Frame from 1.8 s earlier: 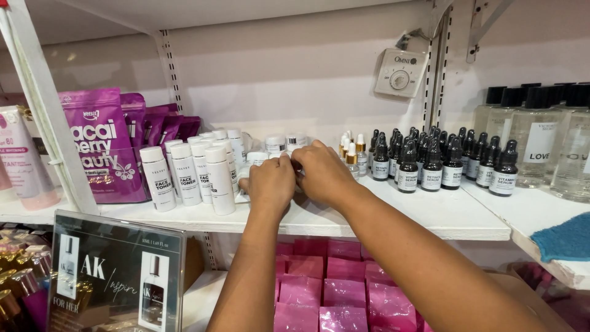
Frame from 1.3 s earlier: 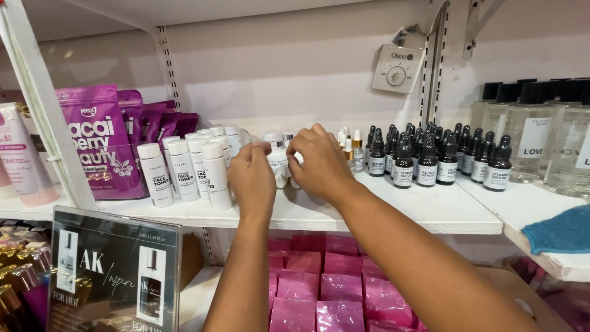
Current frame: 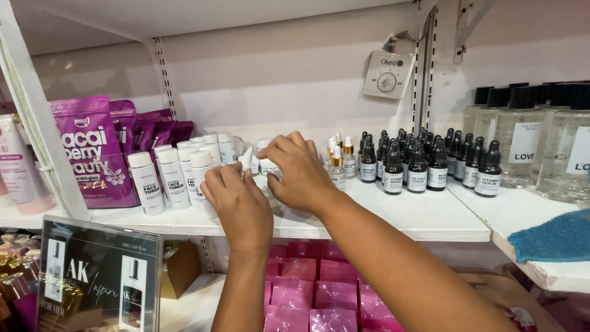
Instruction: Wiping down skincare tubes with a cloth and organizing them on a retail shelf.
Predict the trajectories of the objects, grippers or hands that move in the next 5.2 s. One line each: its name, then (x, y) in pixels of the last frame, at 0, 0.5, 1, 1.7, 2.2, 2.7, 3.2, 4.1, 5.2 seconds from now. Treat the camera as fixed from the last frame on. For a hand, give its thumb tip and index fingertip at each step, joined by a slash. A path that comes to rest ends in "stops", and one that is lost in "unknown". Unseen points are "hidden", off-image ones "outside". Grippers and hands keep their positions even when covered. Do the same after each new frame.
small white skincare tube: (245, 160) (266, 145) (342, 142) (538, 158) (540, 176) (539, 195) (539, 214) (542, 221) (535, 189)
blue cleaning cloth: (555, 240) (555, 240) (555, 240) (555, 240) (585, 213) (541, 175) (553, 146) (589, 161) (562, 149)
left hand: (247, 175)/(240, 167) (266, 174)/(253, 170) (332, 157)/(326, 158) (545, 170)/(519, 147) (535, 183)/(536, 163) (521, 186)/(524, 155) (538, 194)/(538, 158) (551, 216)/(548, 162) (542, 204)/(532, 169)
right hand: (272, 178)/(261, 162) (273, 157)/(258, 137) (355, 161)/(333, 139) outside outside (551, 188)/(552, 147) (571, 162)/(549, 137) (550, 178)/outside (569, 175)/(561, 138)

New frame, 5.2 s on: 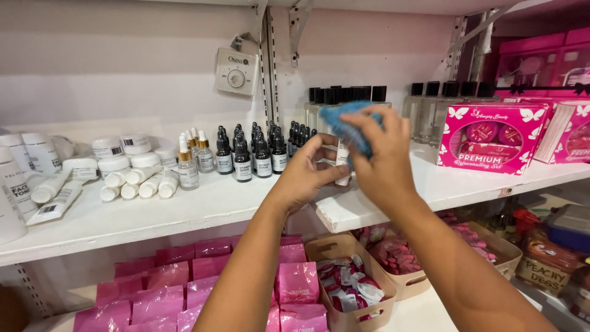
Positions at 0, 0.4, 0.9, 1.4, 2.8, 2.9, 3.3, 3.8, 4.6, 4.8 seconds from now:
small white skincare tube: (343, 160) (338, 124) (331, 118) (332, 119) (141, 149) (142, 148) (129, 136) (88, 137) hidden hidden
blue cleaning cloth: (350, 127) (344, 161) (334, 159) (357, 162) (201, 161) (198, 170) (176, 167) (214, 165) stops
left hand: (347, 171)/(341, 146) (335, 159)/(337, 143) (333, 155)/(335, 135) (330, 151)/(337, 141) (135, 156)/(140, 156) (138, 156)/(142, 156) (120, 142)/(111, 137) (90, 142)/(72, 145) (89, 174)/(73, 173) (91, 179)/(77, 176)
right hand: (354, 146)/(345, 118) (344, 177)/(342, 149) (337, 186)/(332, 150) (348, 169)/(353, 139) (216, 176)/(206, 142) (219, 182)/(209, 153) (174, 161)/(170, 128) (127, 143)/(120, 138) (105, 171)/(99, 159) (99, 184)/(84, 166)

